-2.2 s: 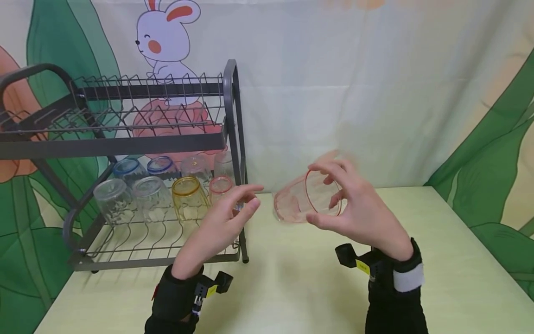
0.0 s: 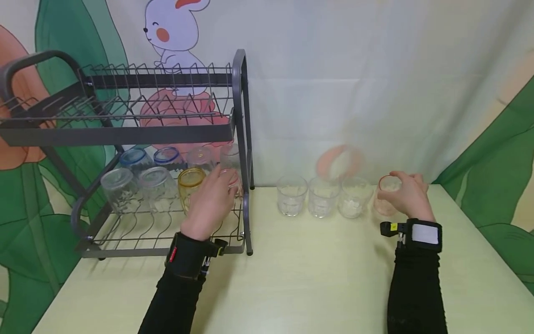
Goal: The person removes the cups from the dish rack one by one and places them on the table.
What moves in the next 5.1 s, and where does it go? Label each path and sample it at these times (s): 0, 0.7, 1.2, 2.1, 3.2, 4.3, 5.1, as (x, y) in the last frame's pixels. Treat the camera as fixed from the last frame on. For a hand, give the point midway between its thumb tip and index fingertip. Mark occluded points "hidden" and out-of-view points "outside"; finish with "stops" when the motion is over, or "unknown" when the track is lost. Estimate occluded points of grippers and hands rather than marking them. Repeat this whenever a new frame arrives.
narrow pink glass cup: (230, 186) (230, 185) (230, 184) (232, 185) (232, 196) (271, 191) (285, 196)
left hand: (233, 178) (239, 182) (236, 185) (232, 177) (225, 180) (251, 180) (262, 184)
right hand: (364, 182) (361, 187) (360, 186) (368, 170) (364, 154) (286, 188) (280, 194)

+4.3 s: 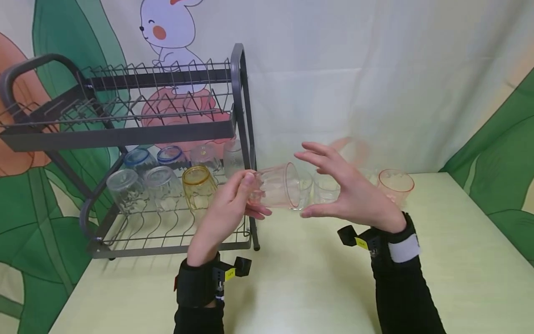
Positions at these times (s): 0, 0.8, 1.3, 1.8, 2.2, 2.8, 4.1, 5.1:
narrow pink glass cup: (275, 187) (288, 191) (292, 191) (301, 189) (306, 193) (302, 204) (296, 212) (298, 214)
left hand: (255, 176) (266, 179) (246, 175) (210, 175) (207, 176) (205, 175) (205, 179) (211, 169)
right hand: (290, 183) (283, 190) (286, 186) (290, 184) (294, 186) (290, 194) (282, 202) (287, 189)

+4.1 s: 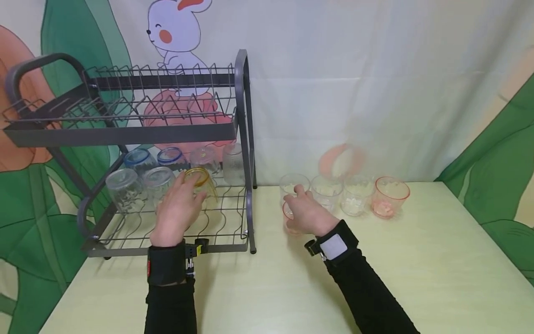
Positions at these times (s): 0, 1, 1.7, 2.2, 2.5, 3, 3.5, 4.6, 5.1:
yellow glass cup: (201, 187) (201, 187) (203, 189) (203, 190) (205, 192) (201, 187) (208, 187) (253, 189) (264, 190)
left hand: (204, 181) (211, 171) (210, 177) (211, 180) (207, 179) (199, 171) (204, 173) (235, 174) (245, 175)
right hand: (279, 206) (285, 193) (287, 192) (284, 195) (283, 195) (276, 192) (266, 194) (264, 189) (272, 189)

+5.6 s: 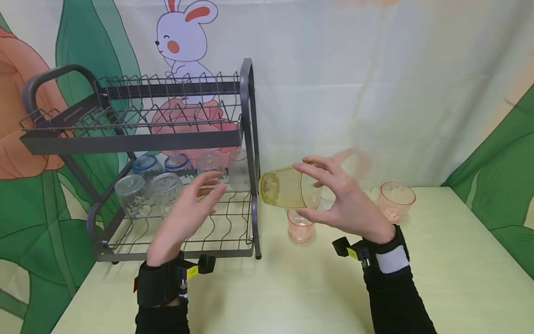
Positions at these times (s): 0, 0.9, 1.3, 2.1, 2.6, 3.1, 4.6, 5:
yellow glass cup: (290, 188) (326, 201) (328, 204) (330, 217) (330, 220) stops
clear glass cup: (168, 193) (168, 193) (168, 193) (168, 193) (170, 192) (171, 193) (191, 201) (201, 204)
left hand: (224, 178) (184, 179) (182, 179) (184, 180) (185, 182) (185, 183) (189, 184) (197, 187)
right hand: (287, 188) (312, 192) (314, 195) (311, 206) (309, 210) (308, 208) (307, 190) (303, 189)

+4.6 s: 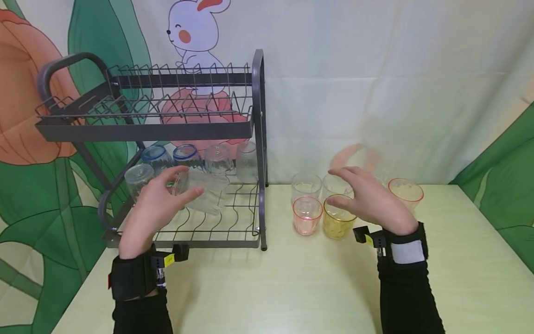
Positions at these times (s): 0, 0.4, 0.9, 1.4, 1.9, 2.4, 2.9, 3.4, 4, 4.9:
clear glass cup: (203, 190) (214, 193) (256, 194) (287, 190) (300, 186) (302, 185) (309, 188) (321, 189) (327, 190) (384, 199)
left hand: (198, 175) (205, 178) (238, 179) (265, 175) (279, 172) (283, 171) (289, 175) (292, 179) (276, 198) (185, 172)
right hand: (315, 185) (311, 183) (306, 185) (301, 187) (303, 180) (304, 178) (310, 180) (313, 183) (321, 182) (369, 183)

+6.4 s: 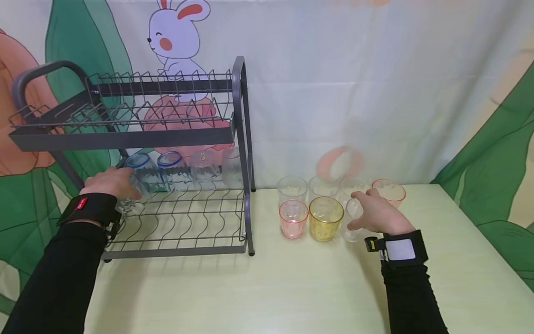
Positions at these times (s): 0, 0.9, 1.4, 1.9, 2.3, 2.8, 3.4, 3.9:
clear glass cup: (127, 193) (132, 195) (140, 191) (161, 191) (183, 197) (210, 202) (235, 212) (278, 205)
left hand: (145, 182) (143, 181) (147, 177) (159, 176) (177, 182) (196, 189) (216, 198) (250, 195)
right hand: (335, 206) (332, 205) (333, 198) (333, 193) (328, 191) (313, 195) (287, 208) (281, 205)

